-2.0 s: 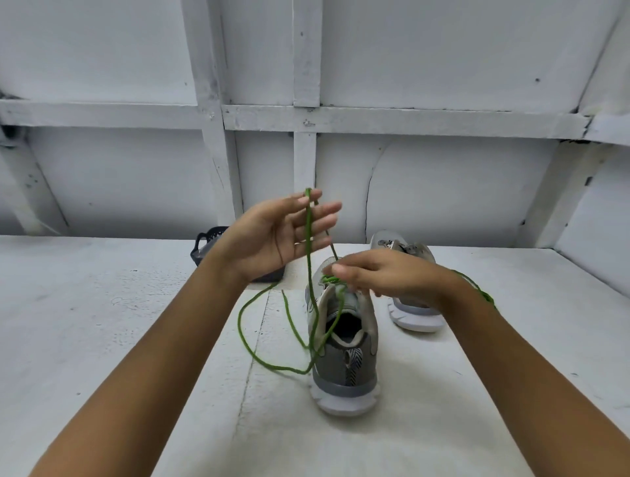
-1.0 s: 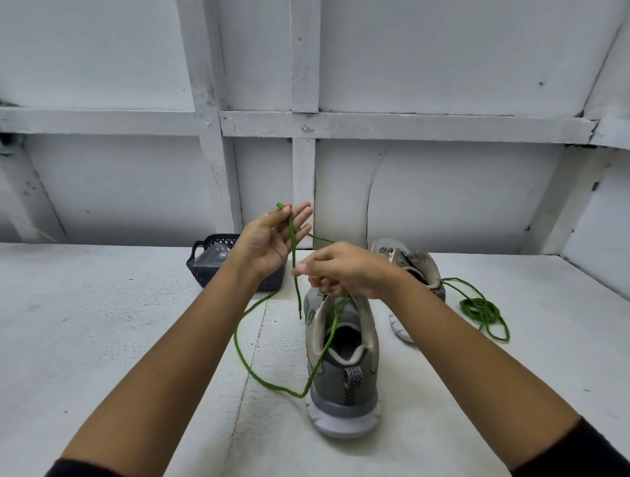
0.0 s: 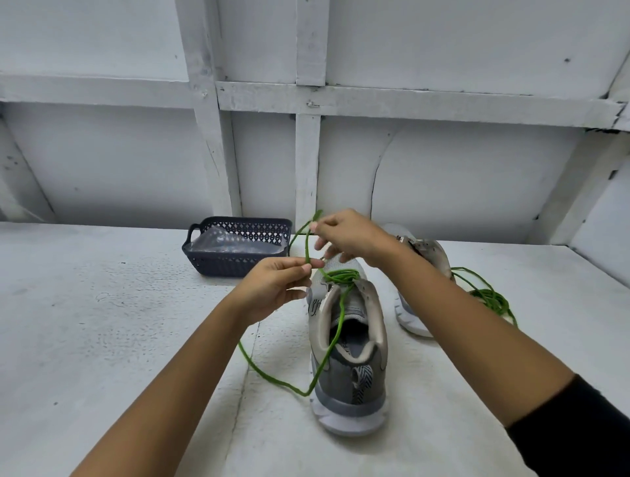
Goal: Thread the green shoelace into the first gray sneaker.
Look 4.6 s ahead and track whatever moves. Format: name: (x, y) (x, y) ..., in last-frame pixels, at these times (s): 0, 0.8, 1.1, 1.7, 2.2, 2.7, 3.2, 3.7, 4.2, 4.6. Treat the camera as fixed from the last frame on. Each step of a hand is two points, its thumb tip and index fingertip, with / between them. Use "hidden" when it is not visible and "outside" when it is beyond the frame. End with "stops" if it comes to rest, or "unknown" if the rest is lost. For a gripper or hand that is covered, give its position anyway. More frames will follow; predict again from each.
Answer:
green shoelace: (333, 277) (329, 277) (328, 277) (328, 277) (327, 278) (339, 279) (333, 292) (341, 281) (338, 282) (344, 293)
left hand: (311, 269)/(324, 265) (321, 280)/(323, 277) (322, 280)/(325, 278) (331, 283)/(333, 282) (342, 284)/(349, 296) (320, 282)/(316, 271) (325, 282)/(336, 277) (325, 282)/(320, 270) (325, 285)/(318, 271) (329, 285)/(329, 271)
right hand: (312, 223)/(311, 239) (331, 286)/(335, 290) (329, 287)/(331, 287) (333, 285)/(333, 288) (332, 287)/(332, 288) (392, 206)/(400, 210) (333, 276)/(341, 283) (343, 253)/(347, 261) (359, 264)/(369, 278) (336, 277)/(356, 282)

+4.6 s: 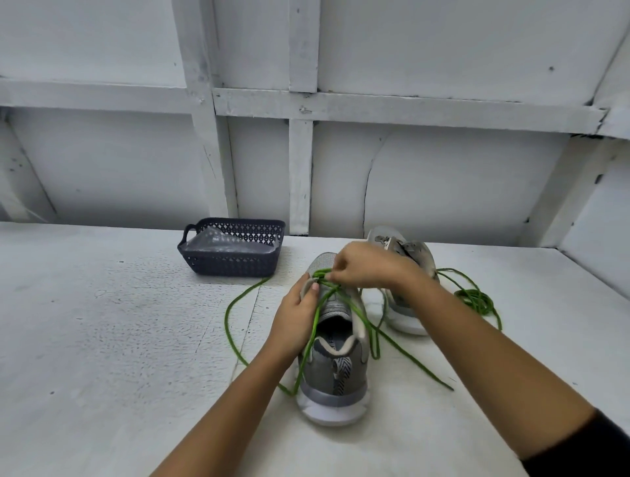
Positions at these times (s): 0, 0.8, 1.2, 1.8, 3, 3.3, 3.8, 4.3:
green shoelace: (332, 289) (329, 275) (350, 269) (320, 276) (334, 273) stops
left hand: (317, 281)/(318, 268) (321, 270)/(317, 256) (356, 248)/(362, 266) (299, 182)/(317, 202) (339, 280)/(340, 283) (334, 291)/(340, 284) (336, 286)/(339, 283) (336, 290)/(345, 296)
right hand: (324, 274)/(344, 279) (339, 227)/(338, 235) (345, 177)/(335, 173) (324, 239)/(321, 252) (351, 274)/(344, 268) (350, 273)/(349, 269) (345, 274)/(345, 268) (344, 269)/(339, 283)

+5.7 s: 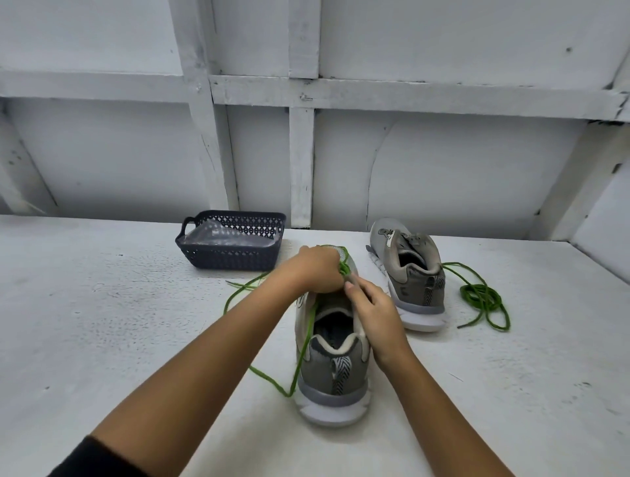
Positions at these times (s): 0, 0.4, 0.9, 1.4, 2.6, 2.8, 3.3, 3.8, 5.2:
green shoelace: (315, 300) (329, 272) (328, 273) (330, 273) (321, 286) (322, 281) (318, 277) (327, 272) (323, 270)
left hand: (338, 272)/(333, 277) (309, 237)/(311, 245) (304, 248)/(313, 233) (334, 254)/(331, 268) (306, 270)/(305, 297) (290, 204)/(312, 222) (284, 190)/(303, 203) (289, 256)/(305, 258) (311, 271)/(314, 269)
right hand: (343, 280)/(343, 270) (347, 281)/(338, 279) (349, 280)/(339, 284) (349, 277)/(338, 287) (351, 266)/(339, 275) (353, 223)/(344, 234) (305, 204)/(296, 234) (349, 145)/(333, 155) (324, 285)/(324, 288)

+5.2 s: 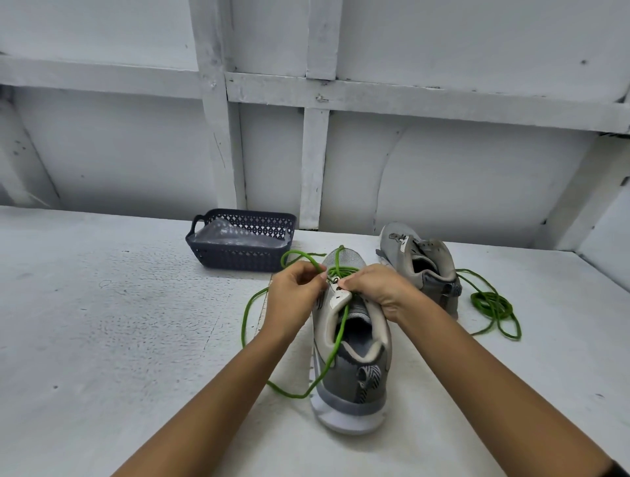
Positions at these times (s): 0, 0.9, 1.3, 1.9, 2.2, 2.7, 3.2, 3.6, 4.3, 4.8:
green shoelace: (337, 273) (336, 271) (335, 272) (346, 276) (337, 281) (348, 278) (335, 283) (350, 286) (359, 285) (363, 271)
left hand: (324, 274)/(328, 272) (333, 274)/(336, 283) (338, 279)/(340, 302) (333, 275)/(324, 309) (331, 271)/(333, 308) (330, 275)/(338, 299) (327, 273)/(333, 305) (328, 272)/(327, 308) (354, 253)/(357, 258) (335, 188)/(351, 200)
right hand: (335, 289)/(336, 291) (337, 288)/(332, 290) (333, 282)/(330, 290) (393, 217)/(400, 228) (336, 281)/(342, 286) (380, 229)/(392, 242) (334, 279)/(339, 284) (369, 291)/(376, 302) (385, 201)/(386, 204) (361, 226)/(333, 245)

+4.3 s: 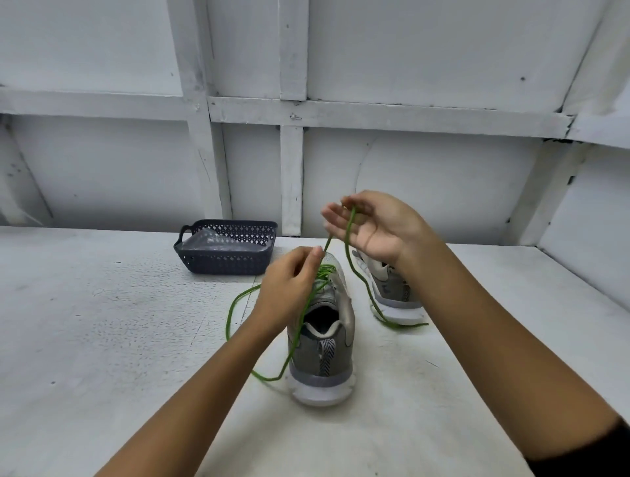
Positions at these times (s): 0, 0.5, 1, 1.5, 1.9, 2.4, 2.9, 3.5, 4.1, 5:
green shoelace: (325, 274) (328, 263) (313, 268) (328, 262) (329, 266) (330, 268) (331, 267) (328, 267) (323, 270) (323, 273)
left hand: (319, 247)/(325, 252) (301, 192)/(315, 201) (278, 172)/(292, 174) (340, 260)/(320, 280) (344, 260)/(324, 272) (325, 282)/(329, 277) (325, 280)/(333, 273) (322, 282)/(342, 289) (272, 241)/(284, 244) (323, 258)/(322, 264)
right hand: (345, 201)/(343, 202) (328, 225)/(303, 241) (319, 269)/(303, 262) (352, 247)/(347, 243) (340, 261)/(342, 256) (341, 265)/(343, 260) (338, 269)/(341, 264) (334, 272)/(331, 274) (335, 270)/(334, 284) (336, 267)/(333, 279)

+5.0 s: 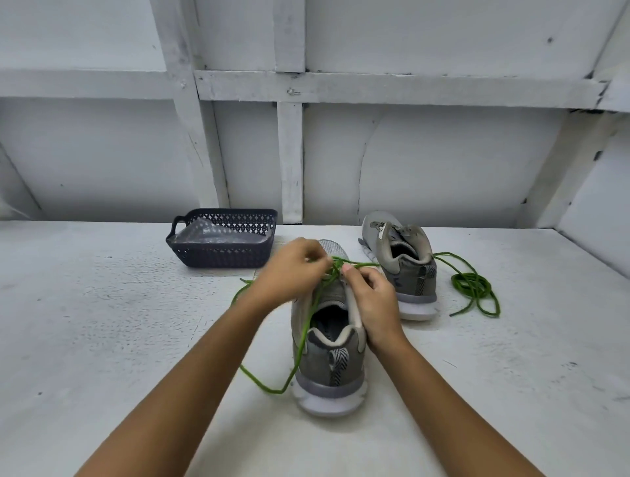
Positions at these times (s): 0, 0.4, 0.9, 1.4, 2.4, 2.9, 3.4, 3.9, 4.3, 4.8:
green shoelace: (331, 270) (318, 273) (308, 322) (310, 327) (311, 243) (322, 268) (318, 268) stops
left hand: (330, 254)/(329, 261) (220, 230)/(230, 236) (339, 268)/(330, 271) (337, 304)/(311, 327) (290, 162)/(288, 165) (304, 240)/(319, 247) (285, 254)/(295, 245) (297, 268)/(302, 263) (302, 274)/(305, 270) (305, 270)/(308, 265)
right hand: (344, 264)/(341, 276) (349, 266)/(345, 270) (347, 266)/(342, 271) (349, 265)/(344, 273) (289, 247)/(291, 270) (341, 156)/(327, 174) (301, 228)/(298, 236) (315, 270)/(323, 299) (320, 277)/(329, 294) (319, 275)/(322, 290)

